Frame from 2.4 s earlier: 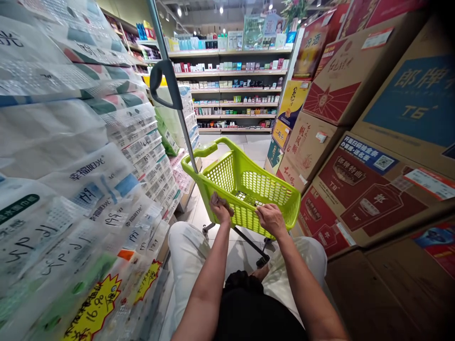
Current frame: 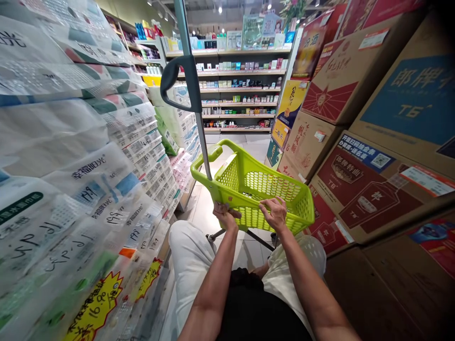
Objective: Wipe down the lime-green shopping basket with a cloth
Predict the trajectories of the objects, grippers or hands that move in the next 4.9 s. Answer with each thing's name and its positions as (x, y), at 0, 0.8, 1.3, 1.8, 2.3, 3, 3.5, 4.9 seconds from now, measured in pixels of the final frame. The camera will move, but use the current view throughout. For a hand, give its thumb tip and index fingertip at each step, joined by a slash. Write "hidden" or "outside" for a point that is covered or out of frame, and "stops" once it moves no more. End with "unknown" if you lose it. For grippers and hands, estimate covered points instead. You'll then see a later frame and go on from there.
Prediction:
lime-green wheeled shopping basket: (255, 191) (258, 195) (259, 195) (261, 194) (259, 194) (255, 193) (254, 193) (246, 182)
pinkish-grey cleaning cloth: (225, 210) (204, 191) (198, 178) (209, 169) (212, 184) (233, 194) (228, 192) (238, 192)
left hand: (224, 205)/(220, 205) (206, 189)/(198, 183) (208, 183)/(208, 178) (212, 176)/(209, 166) (219, 191)/(210, 179) (236, 200)/(238, 191) (237, 201)/(238, 192) (243, 198)/(244, 187)
right hand: (261, 205)/(260, 205) (261, 207)/(260, 207) (263, 206)/(263, 207) (266, 205)/(266, 207) (264, 205)/(265, 205) (262, 208)/(259, 205) (280, 216)/(278, 210) (276, 217)/(271, 204)

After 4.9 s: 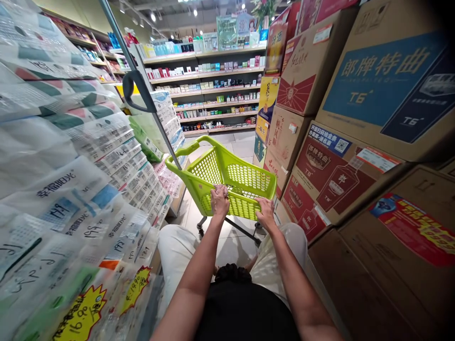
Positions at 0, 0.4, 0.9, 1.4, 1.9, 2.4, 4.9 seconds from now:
lime-green wheeled shopping basket: (227, 182) (223, 182) (222, 183) (225, 186) (224, 189) (224, 191) (227, 189)
pinkish-grey cleaning cloth: (220, 192) (233, 201) (225, 198) (222, 197) (193, 191) (192, 197) hidden
left hand: (224, 198)/(225, 187) (235, 209)/(237, 196) (229, 206)/(231, 194) (226, 206)/(229, 195) (199, 196)/(189, 187) (196, 203)/(194, 196) unknown
right hand: (258, 212)/(253, 200) (253, 218)/(250, 198) (257, 220)/(251, 199) (260, 221)/(255, 213) (265, 220)/(263, 217) (268, 222)/(267, 220) (266, 223)/(264, 221)

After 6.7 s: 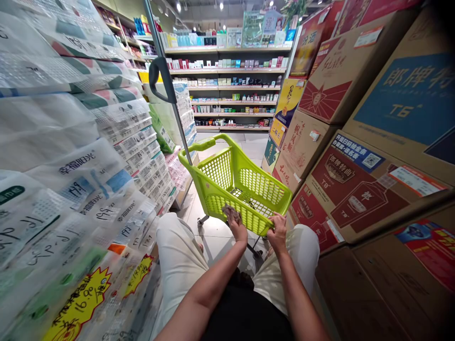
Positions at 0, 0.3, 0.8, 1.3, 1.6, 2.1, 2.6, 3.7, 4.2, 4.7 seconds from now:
pinkish-grey cleaning cloth: (231, 213) (231, 209) (233, 216) (235, 217) (236, 212) (224, 197) (214, 184) (198, 180) (192, 173) (194, 157)
left hand: (238, 213)/(230, 204) (239, 214)/(231, 203) (239, 221)/(233, 209) (243, 222)/(237, 209) (246, 223)/(242, 210) (229, 207)/(233, 197) (217, 194)/(225, 183) (202, 182)/(200, 177) (196, 176)/(199, 168) (199, 164)/(201, 160)
right hand: (272, 229)/(269, 226) (267, 230)/(264, 225) (263, 230)/(259, 224) (264, 232)/(256, 221) (263, 232)/(254, 221) (264, 232)/(256, 221) (243, 214)/(240, 207) (238, 220)/(238, 213) (234, 222)/(234, 215) (229, 216)/(230, 214)

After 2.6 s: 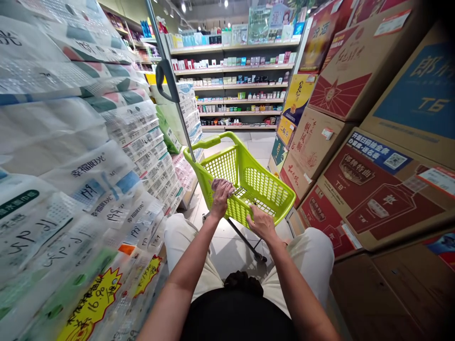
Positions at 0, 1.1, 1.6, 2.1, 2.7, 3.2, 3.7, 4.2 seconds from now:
lime-green wheeled shopping basket: (240, 186) (239, 187) (240, 188) (242, 191) (245, 197) (246, 199) (244, 205) (242, 208)
pinkish-grey cleaning cloth: (221, 186) (205, 181) (199, 174) (200, 158) (219, 155) (219, 154) (207, 159) (209, 163)
left hand: (224, 195)/(232, 184) (209, 183)/(207, 178) (204, 177)/(206, 169) (206, 165)/(208, 160) (224, 159)/(226, 157) (222, 161)/(226, 160) (210, 167)/(215, 163) (207, 168)/(214, 163)
right hand: (251, 217)/(249, 209) (246, 223)/(246, 215) (242, 224)/(242, 218) (237, 218)/(238, 216) (235, 225)/(224, 213) (234, 229)/(222, 213) (241, 192)/(241, 185) (247, 157)/(241, 151)

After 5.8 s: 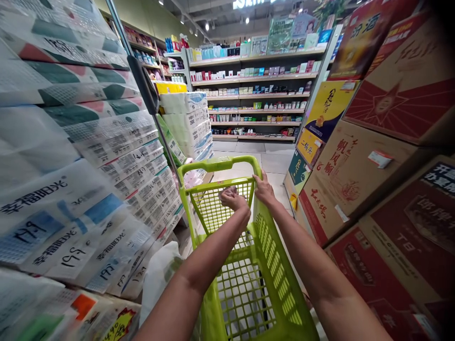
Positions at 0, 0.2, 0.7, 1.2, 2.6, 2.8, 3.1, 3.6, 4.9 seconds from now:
lime-green wheeled shopping basket: (243, 256) (242, 259) (239, 260) (239, 258) (241, 261) (241, 261) (242, 260) (247, 262) (252, 218)
pinkish-grey cleaning cloth: (229, 193) (204, 199) (225, 196) (241, 201) (222, 199) (218, 197) (211, 193) (201, 185) (214, 210)
left hand: (234, 188)/(230, 188) (211, 195)/(208, 194) (229, 201)/(231, 193) (244, 206)/(253, 206) (219, 211)/(225, 212) unknown
right hand: (260, 187)/(252, 176) (258, 187)/(250, 176) (257, 188)/(249, 177) (257, 188)/(249, 177) (259, 187)/(251, 178) (259, 187)/(252, 178) (261, 187)/(255, 178) (265, 186)/(258, 176) (245, 232)/(248, 227)

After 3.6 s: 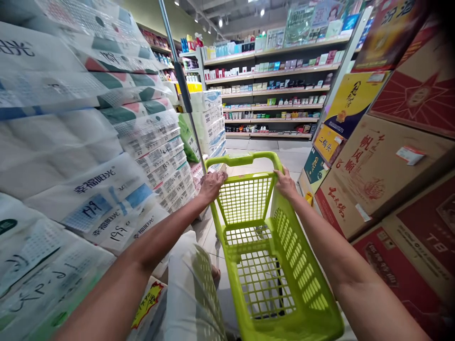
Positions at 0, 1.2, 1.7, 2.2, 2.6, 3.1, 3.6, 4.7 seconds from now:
lime-green wheeled shopping basket: (262, 248) (268, 208) (275, 210) (274, 211) (273, 210) (274, 209) (275, 211) (280, 214)
pinkish-grey cleaning cloth: (219, 176) (231, 200) (206, 221) (215, 230) (209, 214) (234, 231) (240, 234) hidden
left hand: (216, 183)/(222, 177) (220, 209)/(221, 201) (204, 227)/(199, 215) (221, 229)/(206, 224) (219, 219)/(206, 211) (236, 238)/(233, 229) (241, 242)/(239, 227) unknown
right hand: (280, 179)/(274, 170) (261, 221)/(263, 217) (282, 222)/(285, 218) (280, 224)/(283, 220) (281, 223)/(284, 224) (284, 223)/(285, 224) (274, 223)/(265, 215) (276, 226)/(268, 216)

